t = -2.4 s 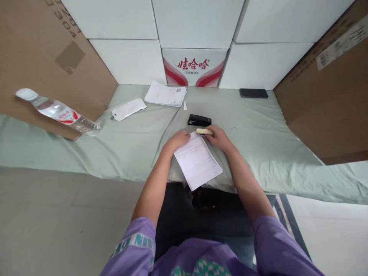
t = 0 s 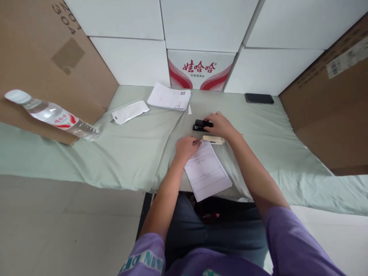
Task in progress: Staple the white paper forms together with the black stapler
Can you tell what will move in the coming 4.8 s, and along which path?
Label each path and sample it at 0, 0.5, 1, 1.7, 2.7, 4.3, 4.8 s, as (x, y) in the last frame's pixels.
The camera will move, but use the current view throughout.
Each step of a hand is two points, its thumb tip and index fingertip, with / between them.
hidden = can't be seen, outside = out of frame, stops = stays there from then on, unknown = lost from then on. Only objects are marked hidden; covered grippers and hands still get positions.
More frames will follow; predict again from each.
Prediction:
black stapler: (203, 125) (236, 107) (236, 109) (240, 110) stops
left hand: (201, 142)/(200, 141) (200, 142)/(199, 142) (200, 142)/(200, 142) (199, 142)/(198, 141) (210, 130)/(202, 126) (208, 132)/(204, 127) unknown
right hand: (205, 128)/(203, 123) (240, 108)/(240, 105) (240, 110)/(240, 107) (202, 126)/(201, 125) (201, 129)/(201, 127) (198, 129)/(200, 126) unknown

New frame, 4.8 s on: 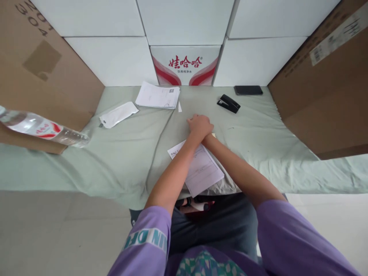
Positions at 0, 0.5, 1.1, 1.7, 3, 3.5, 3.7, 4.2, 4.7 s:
cream stapler: hidden (215, 135) (206, 134) (206, 134) (214, 117) stops
white paper forms with stamp: (199, 169) (199, 169) (197, 166) (197, 167) (197, 165) (197, 164) (196, 163) (195, 155) (194, 142)

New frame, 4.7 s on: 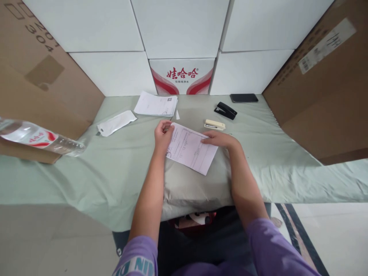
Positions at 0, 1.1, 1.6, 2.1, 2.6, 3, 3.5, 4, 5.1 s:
black stapler: (226, 110) (207, 98) (192, 95) stops
white paper forms with stamp: (191, 149) (196, 152) (196, 153) (208, 139) (249, 117) (247, 105) (234, 111) (226, 114) (231, 112)
left hand: (173, 126)/(171, 123) (180, 130)/(181, 126) (180, 130)/(181, 126) (183, 128)/(181, 123) (184, 130)/(182, 124) (183, 130)/(183, 125) (185, 131)/(185, 127) (185, 131)/(186, 128) (185, 132)/(184, 136)
right hand: (201, 143)/(198, 143) (213, 100)/(211, 96) (196, 94)/(196, 89) (217, 126)/(219, 130) (249, 125)/(256, 124) (256, 112)/(253, 110) (245, 103)/(241, 103) (227, 126)/(225, 117) (183, 113)/(179, 105)

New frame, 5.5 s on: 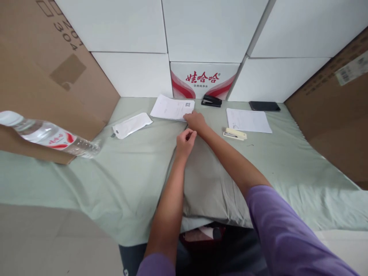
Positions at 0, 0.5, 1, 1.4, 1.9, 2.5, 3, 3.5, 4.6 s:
white paper form with QR code: (173, 108) (184, 127) (222, 121) (226, 119) (225, 120) (224, 121) (209, 133) (192, 147) (200, 139)
blank white paper sheets: hidden (173, 108) (173, 108) (174, 108) (175, 109) (175, 109) (194, 150) hidden hidden
left hand: (196, 132)/(194, 139) (170, 124)/(174, 121) (188, 127)/(189, 125) (188, 123)/(190, 116) (183, 121)/(182, 120) (180, 118)/(181, 118) (185, 140)/(181, 137) unknown
right hand: (189, 121)/(186, 121) (206, 131)/(204, 132) (227, 133)/(225, 131) (229, 131)/(226, 131) (230, 131)/(226, 131) (229, 131)/(226, 130) (218, 135)/(217, 135) (208, 145)/(208, 137) (224, 134)/(216, 131)

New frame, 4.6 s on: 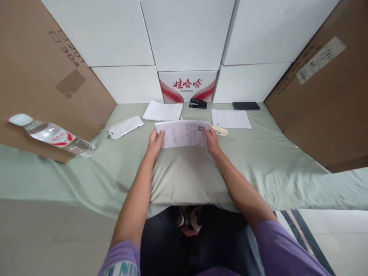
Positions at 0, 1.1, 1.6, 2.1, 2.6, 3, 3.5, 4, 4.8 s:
white paper form with QR code: (183, 134) (180, 149) (185, 149) (191, 144) (192, 143) (194, 142) (194, 143) (193, 143) (190, 147)
left hand: (164, 129)/(165, 127) (175, 142)/(177, 139) (170, 141)/(169, 140) (178, 144)/(174, 137) (179, 143)/(176, 133) (181, 142)/(178, 132) (180, 142)/(177, 131) (181, 142)/(177, 132) (177, 145)/(172, 135)
right hand: (203, 129)/(198, 127) (200, 132)/(195, 134) (200, 139)/(199, 140) (207, 140)/(206, 140) (211, 139)/(210, 140) (217, 132)/(216, 136) (218, 119)/(216, 121) (225, 126)/(219, 126) (221, 135)/(214, 133)

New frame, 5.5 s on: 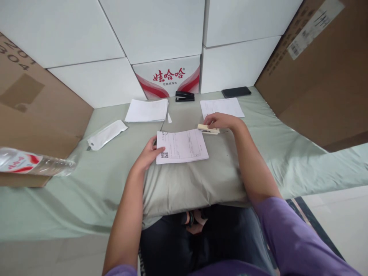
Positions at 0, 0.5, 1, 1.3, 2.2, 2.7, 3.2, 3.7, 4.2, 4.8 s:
cream stapler: (208, 130) (207, 129) (207, 129) (207, 129) (213, 129) (217, 129) (217, 129) (216, 131) (211, 131) (204, 130)
left hand: (166, 148)/(160, 136) (166, 148)/(160, 137) (166, 148)/(160, 137) (166, 148)/(161, 136) (165, 148)/(159, 136) (201, 110)/(198, 107) (200, 110)/(201, 112) (199, 110)/(199, 112) (193, 114)/(191, 113) (197, 137)/(193, 130)
right hand: (210, 128)/(204, 127) (206, 104)/(203, 105) (202, 94)/(202, 100) (191, 115)/(191, 114) stops

